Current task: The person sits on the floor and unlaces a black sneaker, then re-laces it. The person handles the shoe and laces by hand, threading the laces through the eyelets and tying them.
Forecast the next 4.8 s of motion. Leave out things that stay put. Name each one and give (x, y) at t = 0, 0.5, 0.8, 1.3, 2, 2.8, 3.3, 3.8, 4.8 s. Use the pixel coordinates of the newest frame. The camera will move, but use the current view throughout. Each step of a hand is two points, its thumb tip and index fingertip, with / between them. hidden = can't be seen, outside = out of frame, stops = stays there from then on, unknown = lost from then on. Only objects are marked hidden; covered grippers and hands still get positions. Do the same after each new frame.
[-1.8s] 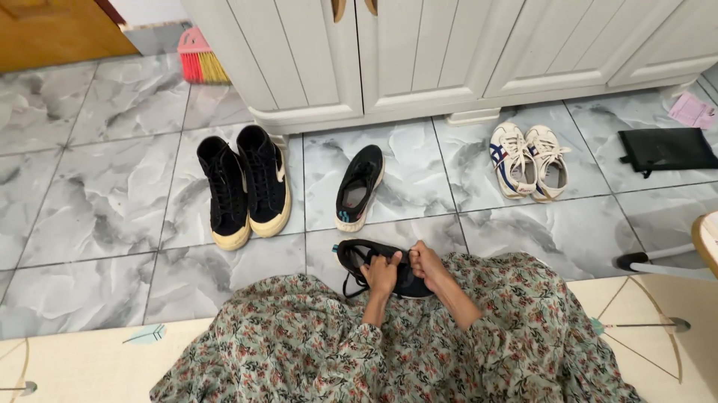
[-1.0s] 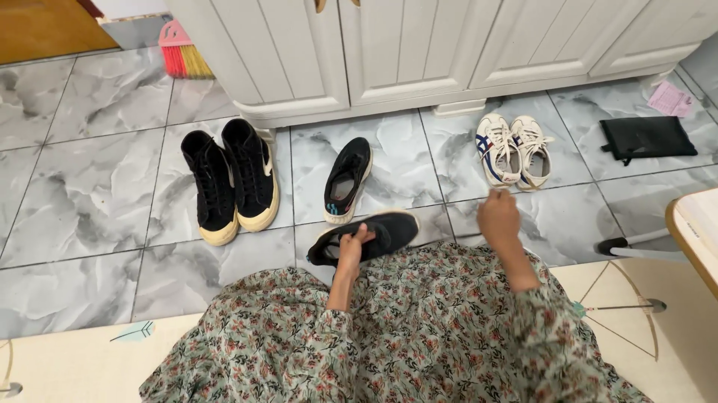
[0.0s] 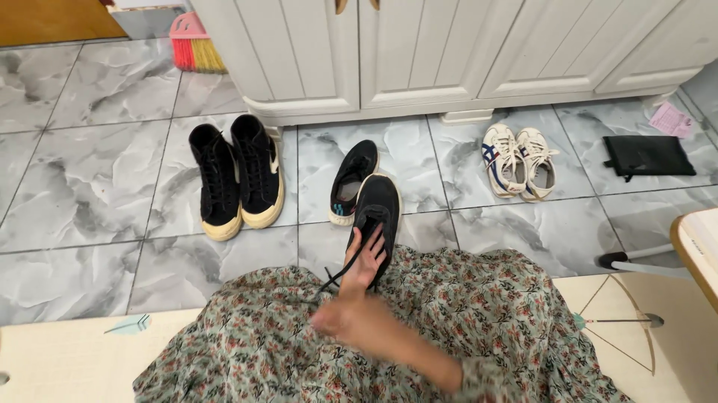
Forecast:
black low-top sneaker with white sole: (374, 224) (385, 236) (391, 242) (396, 248) (394, 253) (393, 255) (394, 264) stops
black shoelace: (346, 270) (349, 292) (347, 280) (355, 271) (366, 263) (365, 257) (384, 259) (358, 271) (357, 281)
left hand: (356, 229)/(381, 226) (371, 243)/(388, 240) (381, 241)/(400, 246) (409, 255)/(406, 252) (408, 263)/(399, 259) (399, 263)/(405, 260) (407, 269)/(407, 257) (399, 272)/(403, 266) (412, 268)/(407, 267)
right hand: (322, 329)/(321, 320) (387, 240)/(397, 234) (407, 236)/(406, 241) (412, 247)/(414, 251) (428, 250)/(432, 258) (429, 253)/(427, 259) (428, 260)/(421, 245) (415, 279)/(409, 269) (417, 281)/(422, 279)

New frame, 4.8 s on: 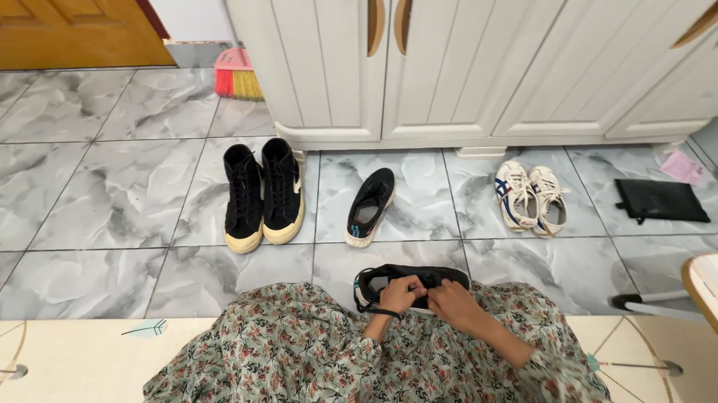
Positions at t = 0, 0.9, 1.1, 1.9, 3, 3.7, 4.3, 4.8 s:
black low-top sneaker with white sole: (413, 285) (407, 275) (406, 276) (414, 285) (416, 289) (404, 283) (410, 277) (397, 281)
black shoelace: (370, 298) (387, 297) (415, 291) (410, 304) (406, 308) (404, 285) (476, 245) (418, 251)
left hand: (425, 289)/(420, 288) (420, 277)/(413, 278) (419, 274)/(413, 276) (424, 285)/(417, 287) (424, 305)/(425, 295) (411, 295)/(414, 287) (406, 261)/(387, 232) (418, 283)/(405, 271)
right hand: (430, 302)/(435, 301) (436, 299)/(440, 296) (496, 303)/(494, 311) (423, 307)/(426, 302) (432, 308)/(436, 307) (434, 279)/(433, 282) (505, 139)/(495, 140) (421, 272)/(435, 272)

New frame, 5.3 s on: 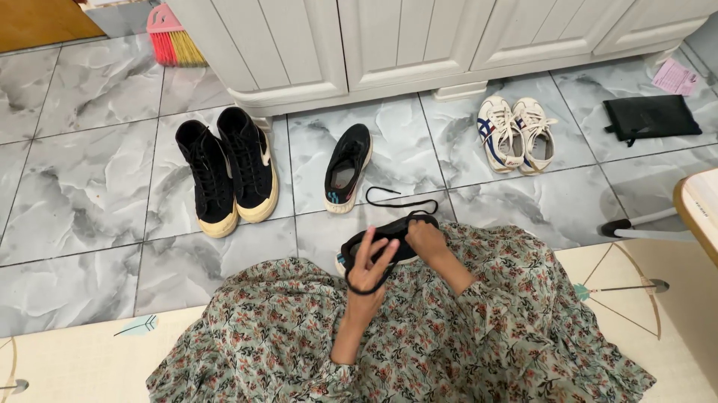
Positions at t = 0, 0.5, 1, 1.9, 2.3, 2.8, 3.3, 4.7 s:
black low-top sneaker with white sole: (388, 244) (384, 247) (389, 244) (388, 252) (384, 249) (371, 240) (381, 252) (383, 247)
black shoelace: (404, 212) (393, 217) (391, 218) (391, 223) (387, 227) (385, 236) (387, 244) (397, 271)
left hand: (376, 269)/(391, 249) (393, 241)/(393, 229) (388, 222)/(391, 221) (391, 232)/(392, 232) (385, 221)/(385, 223) (367, 220)/(369, 220) (379, 230)/(381, 230) (381, 227)/(379, 228)
right hand: (407, 237)/(414, 233) (402, 244)/(406, 231) (406, 238)/(411, 229) (398, 241)/(405, 229) (405, 251)/(413, 236) (403, 282)/(409, 277) (392, 243)/(397, 239) (390, 235)/(401, 228)

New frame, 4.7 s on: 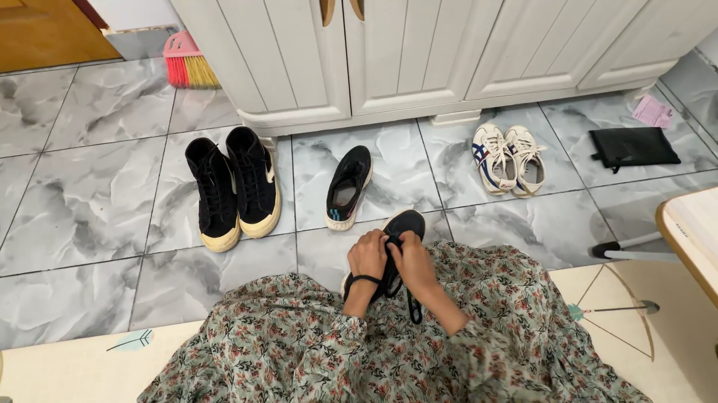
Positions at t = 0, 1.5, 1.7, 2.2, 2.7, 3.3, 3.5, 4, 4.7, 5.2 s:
black low-top sneaker with white sole: (386, 255) (378, 254) (381, 252) (378, 255) (378, 267) (380, 265) (375, 262) (379, 262) (374, 266) (377, 258)
black shoelace: (399, 280) (404, 268) (435, 227) (444, 242) (447, 229) (374, 286) (316, 335) (289, 319) (285, 305) (293, 321)
left hand: (385, 236)/(383, 237) (366, 243)/(369, 221) (372, 252)/(379, 234) (376, 256)/(380, 248) (392, 278)/(393, 263) (393, 273)/(393, 258) (391, 270)/(391, 254) (395, 269)/(395, 253) (388, 271)/(394, 262) (398, 256)/(398, 252)
right hand: (394, 244)/(404, 238) (419, 220)/(423, 233) (465, 175)/(463, 184) (453, 190)/(469, 176) (406, 260)/(414, 259) (258, 313)/(256, 314) outside (398, 262)/(395, 250) (389, 241)/(391, 237) (401, 253)/(402, 246)

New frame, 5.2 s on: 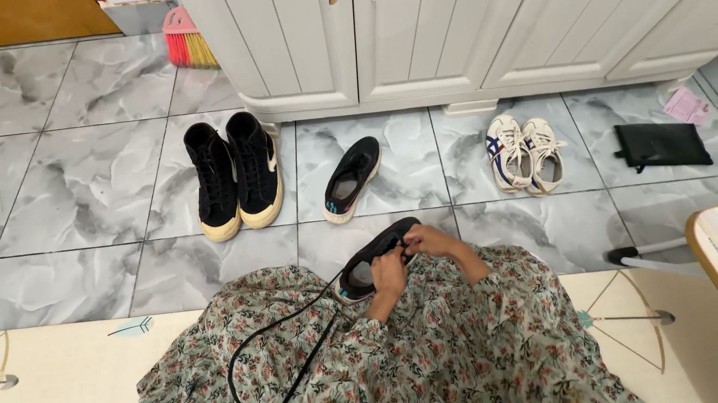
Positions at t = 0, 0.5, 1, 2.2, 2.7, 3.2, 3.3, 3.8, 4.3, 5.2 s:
black low-top sneaker with white sole: (379, 260) (381, 265) (384, 261) (394, 270) (394, 270) (390, 260) (389, 261) (391, 240) (440, 217) (340, 153)
black low-top sneaker with white sole: (352, 179) (352, 179) (352, 179) (352, 179) (352, 179) (352, 179) (352, 179) (352, 179) (352, 179) (395, 240)
black shoelace: (292, 321) (294, 316) (288, 313) (340, 272) (389, 213) (451, 212) (448, 207) (448, 226) (467, 258) (373, 215)
left hand: (402, 257)/(402, 253) (400, 275)/(407, 267) (397, 277)/(404, 269) (370, 233)/(393, 254) (347, 173)/(356, 190) (379, 263)/(359, 259) (384, 263)/(363, 257) (420, 207)/(423, 198) (460, 201)/(468, 193) (351, 265)/(365, 252)
right hand: (405, 253)/(406, 246) (406, 258)/(408, 254) (405, 251)/(407, 249) (438, 208)/(445, 186) (465, 229)/(440, 240) (467, 180)/(459, 175) (462, 174)/(450, 170) (439, 221)/(450, 210) (490, 223)/(450, 240) (364, 178)/(359, 187)

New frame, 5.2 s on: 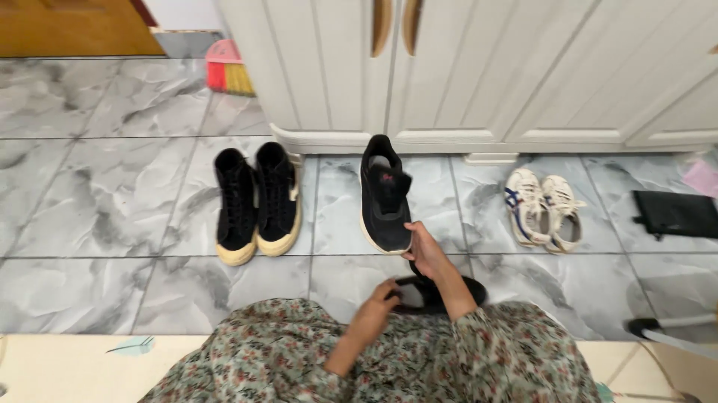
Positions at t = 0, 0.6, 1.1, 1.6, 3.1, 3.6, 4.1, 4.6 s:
black low-top sneaker with white sole: (386, 197) (378, 234) stops
black low-top sneaker with white sole: (433, 296) (433, 297) (433, 297) (433, 297) (441, 353) (431, 348) (464, 348) (455, 304)
black shoelace: (415, 266) (400, 249) (383, 194) (374, 189) (374, 262) stops
left hand: (382, 314)/(398, 302) (419, 274)/(393, 237) (364, 184)/(374, 177) (309, 182)/(310, 175) (426, 347)/(413, 338) (416, 326)/(416, 318) (433, 331)/(448, 318) (434, 308)/(441, 305)
right hand: (407, 225)/(401, 234) (393, 258)/(398, 259) (388, 222)/(380, 191) (400, 183)/(392, 205) (451, 351)/(446, 338) (445, 350)/(446, 335) (475, 371)/(470, 342) (474, 305)/(470, 298)

